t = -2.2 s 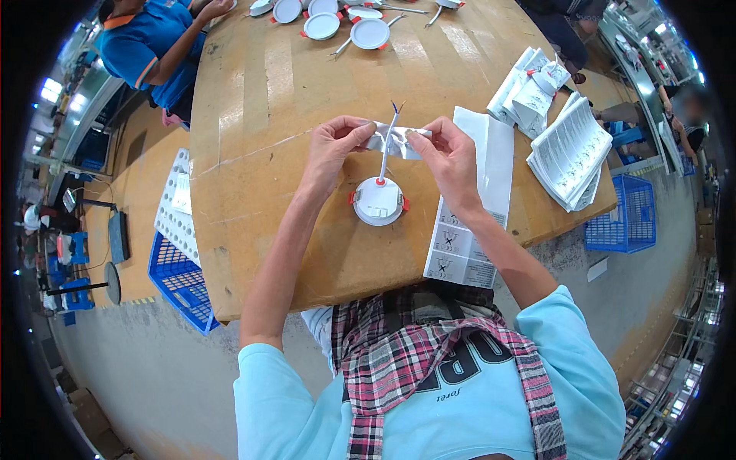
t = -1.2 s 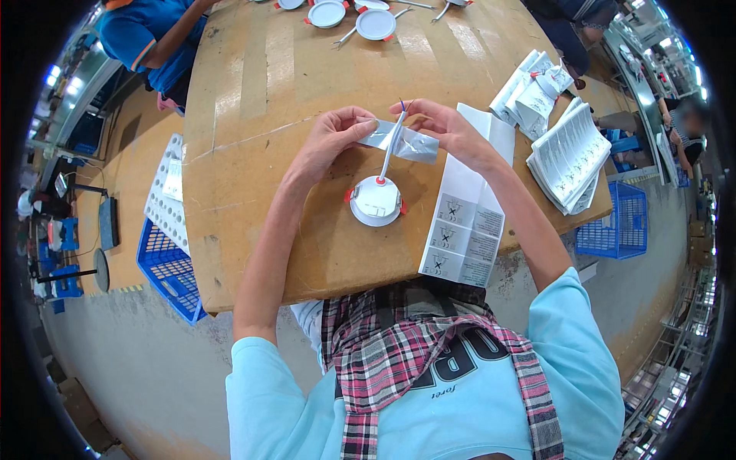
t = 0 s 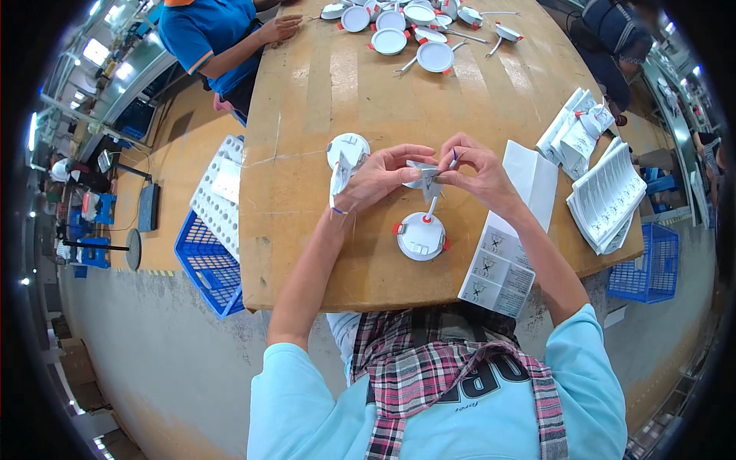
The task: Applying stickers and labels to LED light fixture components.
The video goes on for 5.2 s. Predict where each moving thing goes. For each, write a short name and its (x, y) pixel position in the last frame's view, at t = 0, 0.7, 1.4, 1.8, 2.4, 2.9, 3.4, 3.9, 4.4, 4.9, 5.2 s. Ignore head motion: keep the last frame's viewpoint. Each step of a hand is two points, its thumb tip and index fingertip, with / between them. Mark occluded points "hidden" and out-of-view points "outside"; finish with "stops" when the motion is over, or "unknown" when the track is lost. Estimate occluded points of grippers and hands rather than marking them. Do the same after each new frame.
silver printed warning label: (425, 177) (456, 159) (477, 178) (461, 198) (442, 163) (432, 152) (433, 153) (434, 152) (438, 155) (457, 151) (460, 153)
white round LED downlight with red clips and cable: (421, 236) (434, 208) (426, 214) (426, 214) (426, 214) (426, 214) (426, 214) (425, 213) (433, 219) (435, 208) (443, 207)
left hand: (419, 173)/(429, 154) (449, 185)/(445, 178) (421, 178)/(403, 151) (459, 192)/(457, 189) (435, 156)/(430, 157) (420, 143)/(420, 144) (422, 143)/(423, 144) (421, 144)/(425, 143) (430, 148)/(436, 148) (439, 182)/(425, 159) (453, 216)/(441, 188)
right hand: (438, 180)/(444, 175) (467, 170)/(471, 155) (494, 187)/(477, 162) (479, 201)/(465, 167) (459, 162)/(460, 161) (447, 151)/(446, 146) (448, 150)/(445, 144) (449, 150)/(446, 144) (462, 142)/(464, 132) (461, 140)/(464, 151) (466, 136)/(467, 151)

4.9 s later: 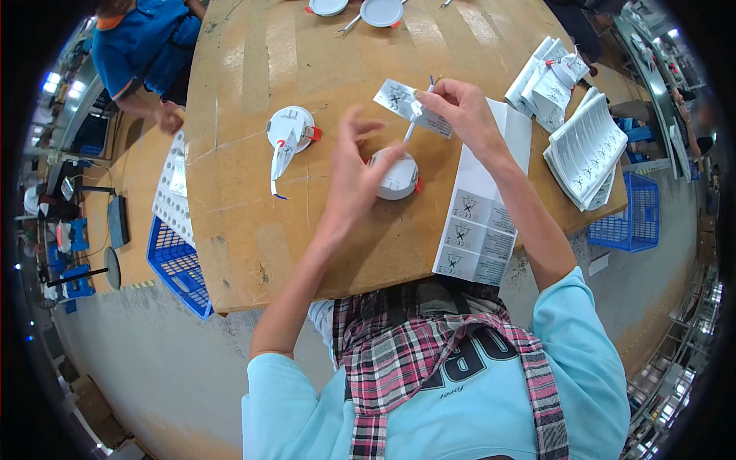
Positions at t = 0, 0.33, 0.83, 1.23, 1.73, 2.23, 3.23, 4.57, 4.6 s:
silver printed warning label: (414, 108) (418, 110) (411, 114) (412, 111) (415, 134) (410, 109) (405, 104) (439, 152) (439, 151)
white round LED downlight with red clips and cable: (396, 175) (405, 173) (393, 180) (404, 181) (405, 187) (408, 177) (403, 171) (413, 182) (413, 182)
left hand: (397, 145)/(378, 122) (418, 182)/(400, 152) (407, 121)/(406, 134) (378, 105)/(412, 125) (414, 107)/(436, 110) (403, 97)/(416, 100) (371, 121)/(358, 99) (433, 138)/(422, 129) (433, 138)/(422, 131)
right hand: (418, 96)/(422, 108) (423, 91)/(425, 107) (419, 104)/(423, 114) (423, 105)/(425, 114) (421, 123)/(423, 121) (428, 116)/(431, 106) (428, 99)/(433, 90) (449, 151)/(442, 104) (450, 152)/(442, 107)

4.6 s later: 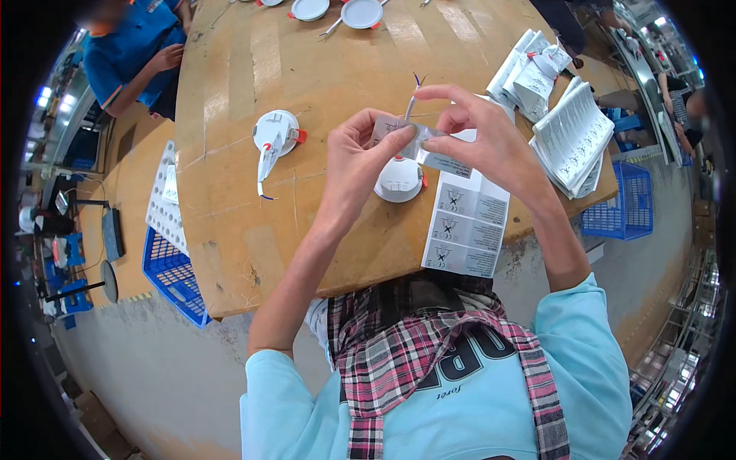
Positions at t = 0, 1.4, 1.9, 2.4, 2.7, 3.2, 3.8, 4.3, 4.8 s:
silver printed warning label: (422, 145) (411, 110) (412, 112) (414, 119) (412, 113) (423, 113) (409, 127) (406, 127) (398, 135)
white round LED downlight with red clips and cable: (398, 178) (398, 178) (392, 177) (392, 190) (389, 183) (399, 179) (397, 196) stops
left hand: (415, 132)/(405, 127) (399, 97)/(397, 99) (395, 97)/(398, 99) (404, 106)/(406, 109) (383, 99)/(373, 95) (411, 159)/(402, 157) (351, 125)/(360, 105) (377, 111)/(394, 102) (414, 101)/(443, 113)
right hand: (432, 145)/(423, 102) (425, 105)/(422, 95) (424, 109)/(418, 103) (414, 118)/(422, 109) (420, 115)/(430, 112) (425, 99)/(431, 110) (416, 122)/(416, 114) (412, 124)/(415, 116) (416, 131)/(419, 118)

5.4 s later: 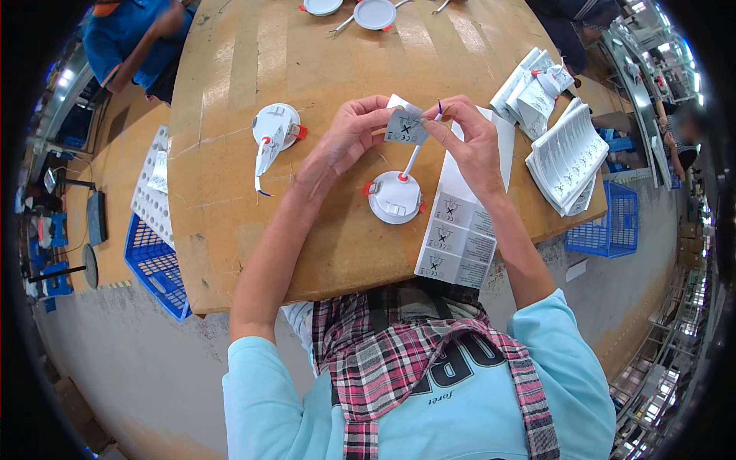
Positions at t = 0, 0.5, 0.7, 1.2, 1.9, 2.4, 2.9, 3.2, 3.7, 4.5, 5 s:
silver printed warning label: (406, 123) (414, 119) (415, 119) (414, 118) (413, 117) (425, 113) (426, 113) (423, 122) (409, 101) (390, 84) (408, 105)
white round LED downlight with red clips and cable: (394, 198) (393, 193) (394, 194) (393, 193) (394, 192) (399, 182) (399, 192) (409, 185) (410, 154) (407, 146) (395, 156)
left hand: (393, 109)/(401, 109) (395, 106)/(404, 105) (396, 106)/(405, 106) (399, 107)/(408, 106) (399, 105)/(407, 104) (368, 94)/(378, 85) (415, 155)/(420, 155) (383, 113)/(385, 109) (399, 112)/(394, 107) (376, 90)/(371, 94) (374, 99)/(368, 105)
right hand: (426, 128)/(428, 121) (434, 117)/(435, 115) (435, 117)/(435, 116) (434, 117)/(434, 117) (433, 116)/(433, 114) (444, 115)/(448, 112) (449, 120)/(450, 114) (447, 133)/(449, 123) (481, 99)/(467, 57) (410, 83)/(407, 86) (450, 106)/(453, 107)

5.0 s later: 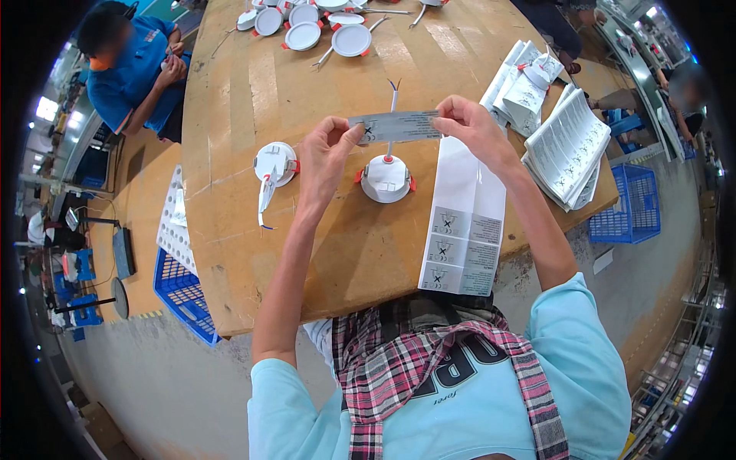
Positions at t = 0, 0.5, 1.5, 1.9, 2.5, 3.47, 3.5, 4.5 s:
silver printed warning label: (394, 127) (410, 134) (407, 126) (397, 121) (392, 116) (393, 117) (393, 117) (394, 128)
white round LED downlight with red clips and cable: (385, 178) (385, 178) (385, 178) (385, 178) (385, 178) (386, 181) (386, 181) (388, 193)
left hand: (360, 126)/(357, 132) (374, 122)/(368, 125) (369, 114)/(367, 107) (384, 117)/(379, 116) (378, 108)/(375, 107) (377, 108)/(380, 106) (377, 108)/(381, 105) (350, 107)/(356, 105)
right hand: (435, 120)/(439, 121) (442, 130)/(452, 67) (411, 124)/(414, 103) (407, 123)/(411, 99) (403, 116)/(407, 98) (406, 115)/(402, 112) (405, 115)/(402, 113) (417, 127)/(411, 123)

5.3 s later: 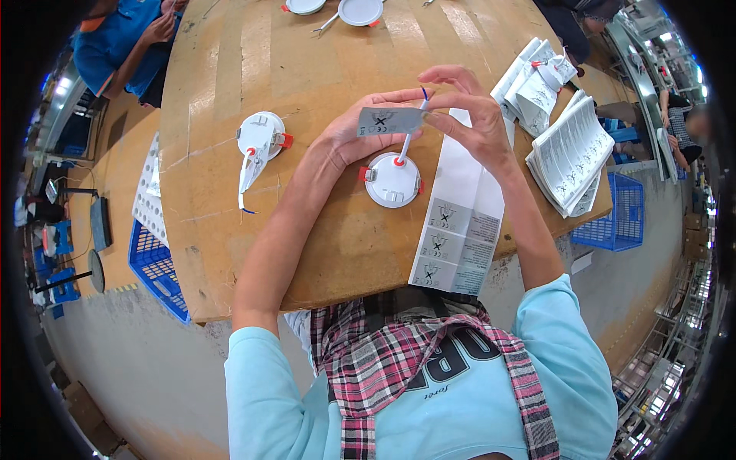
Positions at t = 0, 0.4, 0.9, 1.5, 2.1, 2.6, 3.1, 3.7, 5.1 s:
silver printed warning label: (391, 121) (387, 117) (409, 121) (420, 116) (444, 160) (422, 154) (424, 132) (420, 112) (420, 110)
left hand: (401, 96)/(423, 97) (397, 92)/(423, 98) (417, 97)/(428, 109) (372, 90)/(383, 74) (398, 125)/(399, 125) (336, 119)/(392, 114) (406, 112)/(401, 109) (384, 85)/(385, 89) (377, 120)/(371, 115)
right hand: (426, 125)/(423, 113) (422, 125)/(422, 101) (421, 124)/(432, 112) (427, 110)/(440, 100) (449, 146)/(432, 90) (441, 154)/(434, 90) (438, 130)/(443, 87) (429, 106)/(434, 75) (432, 107)/(428, 107)

